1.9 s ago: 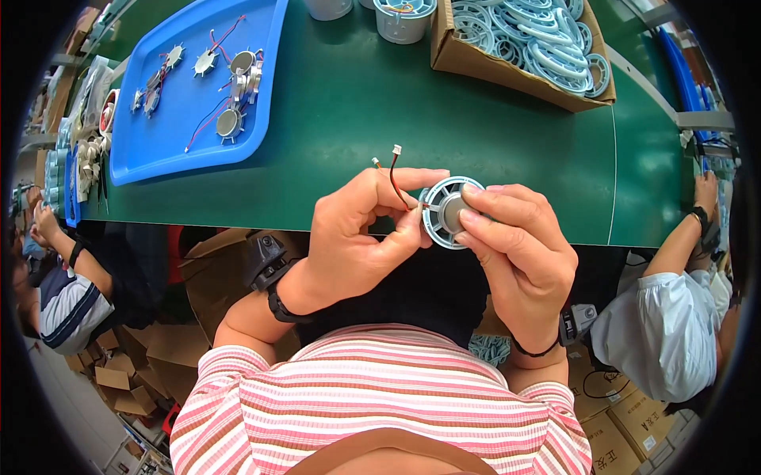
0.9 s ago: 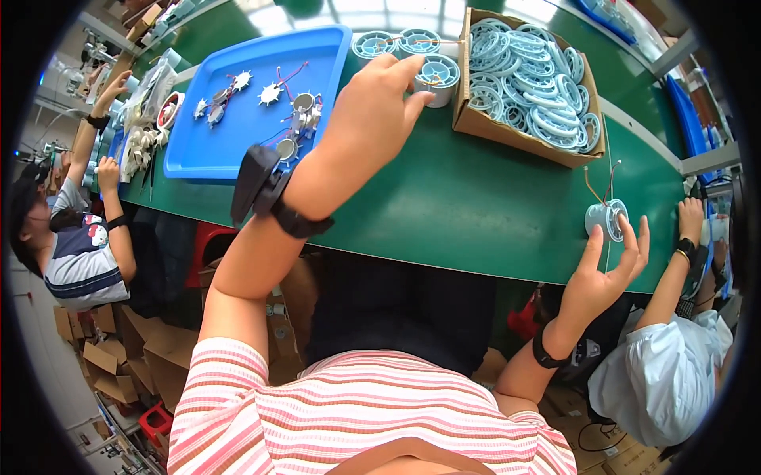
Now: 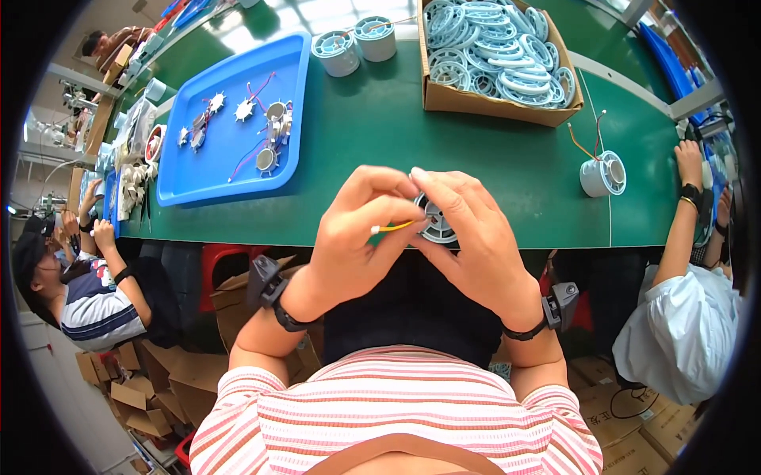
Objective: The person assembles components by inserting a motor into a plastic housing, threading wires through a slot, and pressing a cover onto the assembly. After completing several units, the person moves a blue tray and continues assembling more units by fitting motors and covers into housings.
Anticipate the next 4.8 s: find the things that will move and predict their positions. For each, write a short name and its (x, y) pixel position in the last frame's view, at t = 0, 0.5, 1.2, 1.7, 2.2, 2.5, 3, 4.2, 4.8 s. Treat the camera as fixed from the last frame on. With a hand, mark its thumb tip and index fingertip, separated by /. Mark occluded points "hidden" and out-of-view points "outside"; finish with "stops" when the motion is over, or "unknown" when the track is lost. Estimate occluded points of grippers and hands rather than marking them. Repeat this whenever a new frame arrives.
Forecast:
round metal motor with wires: hidden hidden (275, 133) (248, 125) (428, 227) (446, 217) (441, 215) stops
left hand: (419, 225)/(422, 217) (390, 221)/(388, 218) (280, 139)/(272, 122) (244, 127)/(246, 115) (412, 256)/(422, 221) (408, 223)/(420, 210) (407, 221)/(411, 211) (396, 227)/(395, 220) (401, 223)/(405, 216)
right hand: (417, 237)/(413, 182) (418, 232)/(413, 198) (419, 221)/(424, 214) (411, 239)/(401, 198) (437, 257)/(431, 221) (454, 241)/(455, 204) (457, 240)/(449, 211) (430, 259)/(442, 214) (428, 257)/(442, 216)

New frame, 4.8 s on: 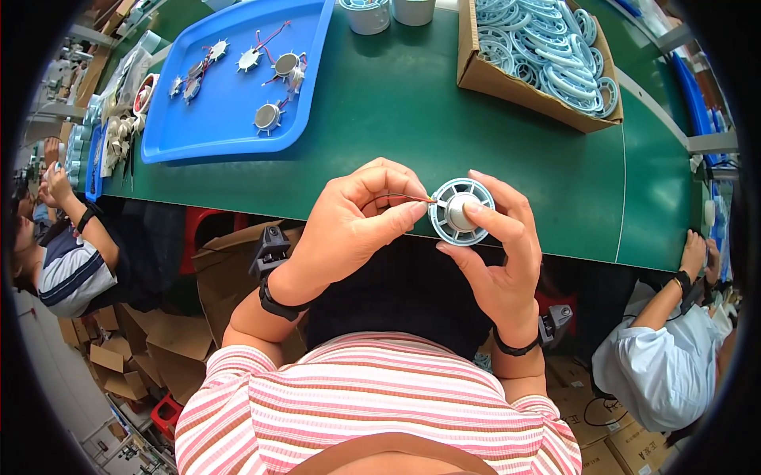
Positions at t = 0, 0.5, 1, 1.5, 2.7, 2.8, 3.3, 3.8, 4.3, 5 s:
light blue plastic housing: (461, 211) (465, 215) (464, 215) (463, 212) (467, 218) (461, 230) (576, 183) (603, 179) (603, 179) hidden
light blue plastic housing: (366, 14) (366, 14) (366, 14) (366, 14) (366, 14) (366, 14) (366, 14) (394, 44) (460, 188) (466, 204)
round metal motor with wires: (464, 211) (468, 214) (469, 215) (467, 210) (470, 219) (462, 239) (589, 183) (617, 178) (617, 178) hidden
left hand: (418, 208)/(422, 200) (422, 202)/(431, 197) (424, 206)/(428, 200) (419, 210)/(426, 204) (425, 199)/(428, 198) (419, 217)/(422, 211) (378, 125)/(376, 87) (382, 56)/(385, 46) (426, 213)/(437, 206) (290, 94)/(290, 68)
right hand: (439, 247)/(467, 208) (430, 246)/(462, 210) (433, 245)/(457, 215) (433, 245)/(459, 215) (435, 248)/(453, 222) (438, 250)/(450, 232) (561, 193)/(583, 172) (569, 239)/(588, 228) (449, 207)/(445, 160) (435, 205)/(443, 201)

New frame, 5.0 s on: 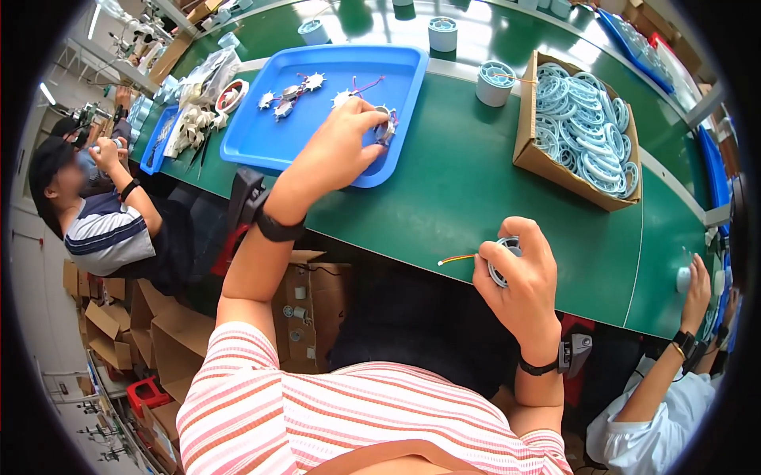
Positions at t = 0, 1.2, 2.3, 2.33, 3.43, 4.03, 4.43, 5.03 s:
light blue plastic housing: (505, 261) (516, 255) (508, 262) (508, 263) (618, 253) (623, 259) (623, 259) hidden
light blue plastic housing: (495, 83) (495, 83) (495, 83) (495, 83) (492, 83) (496, 252) (487, 257) (493, 258)
round metal motor with wires: (384, 128) (532, 290) (512, 260) (511, 261) (629, 253) (632, 258) hidden hidden
left hand: (376, 140)/(380, 118) (483, 286)/(504, 277) (473, 260)/(471, 258) (473, 260)/(471, 258) (496, 68)/(497, 60) (485, 234)/(487, 228) (462, 222)/(460, 222) (373, 150)/(362, 136)
right hand: (480, 259)/(489, 255) (515, 313)/(539, 274) (516, 288)/(513, 262) (515, 289)/(513, 263) (615, 266)/(632, 251) (474, 261)/(510, 212) (467, 268)/(484, 223) (476, 259)/(484, 238)

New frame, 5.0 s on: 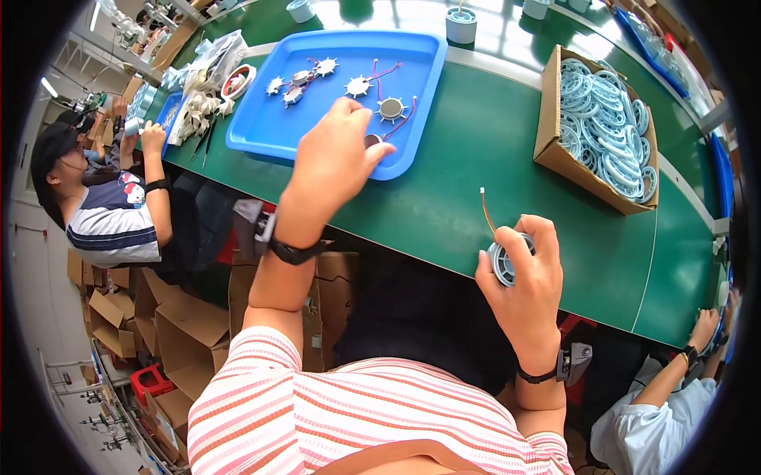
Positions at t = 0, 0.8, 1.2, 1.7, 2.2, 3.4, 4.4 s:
round metal motor with wires: (372, 142) (498, 238) (537, 296) (535, 278) (511, 260) (515, 264) (509, 267)
left hand: (387, 140)/(375, 126) (476, 250)/(488, 202) (493, 287)/(534, 272) (495, 267)/(514, 259) (481, 240)/(481, 238) (499, 289)/(522, 232) (505, 271)/(525, 228)
right hand: (492, 257)/(501, 237) (474, 289)/(519, 233) (522, 308)/(542, 260) (519, 302)/(541, 274) (511, 282)/(520, 255) (515, 281)/(523, 260) (579, 251)/(577, 202)

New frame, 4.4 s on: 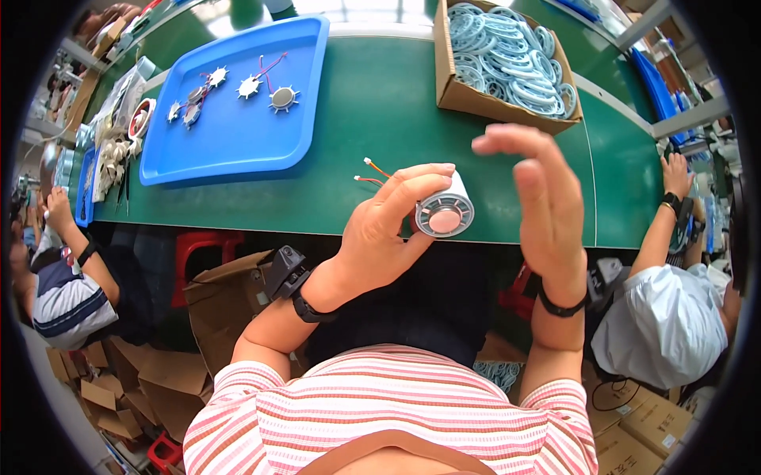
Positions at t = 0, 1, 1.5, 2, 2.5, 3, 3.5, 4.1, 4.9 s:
light blue plastic housing: (444, 207) (603, 169) stops
light blue plastic housing: (278, 5) outside (376, 9) (453, 208) (449, 209) (446, 214) (444, 200) stops
round metal motor with wires: (445, 220) (615, 167) stops
round metal motor with wires: (282, 99) (282, 99) (282, 99) (282, 99) (282, 99) (278, 104) (255, 114) (405, 264) (449, 276)
left hand: (440, 224)/(444, 174) outside outside/(343, 1) (414, 182)/(408, 192) (403, 179)/(389, 172) (279, 119)/(285, 95) (268, 124)/(261, 109) (390, 273)/(401, 252) (426, 290)/(438, 284)
right hand: (507, 177)/(490, 131) (490, 215)/(489, 205) (474, 226)/(479, 212) (411, 233)/(435, 171) (419, 230)/(441, 179) (423, 231)/(440, 179) (424, 221)/(449, 160) (406, 284)/(423, 233) (449, 299)/(455, 264)

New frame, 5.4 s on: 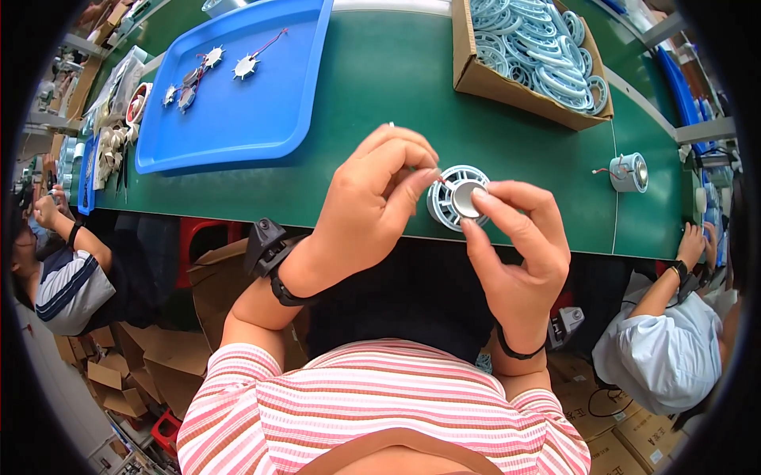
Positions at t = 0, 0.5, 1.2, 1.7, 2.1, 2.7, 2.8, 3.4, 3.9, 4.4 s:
light blue plastic housing: (458, 197) (462, 203) (466, 201) (465, 203) (465, 202) (465, 201) (464, 200) (573, 156) (611, 148) (611, 148)
light blue plastic housing: (221, 6) (221, 6) (221, 6) (221, 6) (221, 6) (221, 6) (221, 6) (221, 6) outside (511, 169)
round metal motor with wires: (470, 198) (467, 200) (471, 200) (470, 202) (470, 201) (469, 199) (468, 198) (587, 155) (624, 147) (624, 147)
left hand: (426, 167)/(429, 168) (427, 200)/(422, 196) (406, 199)/(418, 180) (412, 200)/(418, 187) (415, 199)/(425, 187) (417, 195)/(419, 189) (416, 191)/(416, 186) (330, 38)/(317, 31) outside (441, 158)/(448, 153)
right hand: (470, 225)/(479, 195) (473, 237)/(471, 203) (439, 241)/(467, 193) (439, 239)/(465, 192) (438, 238)/(466, 192) (439, 236)/(465, 193) (438, 235)/(464, 193) (575, 182)/(591, 161) (542, 215)/(549, 206) (419, 196)/(484, 114)

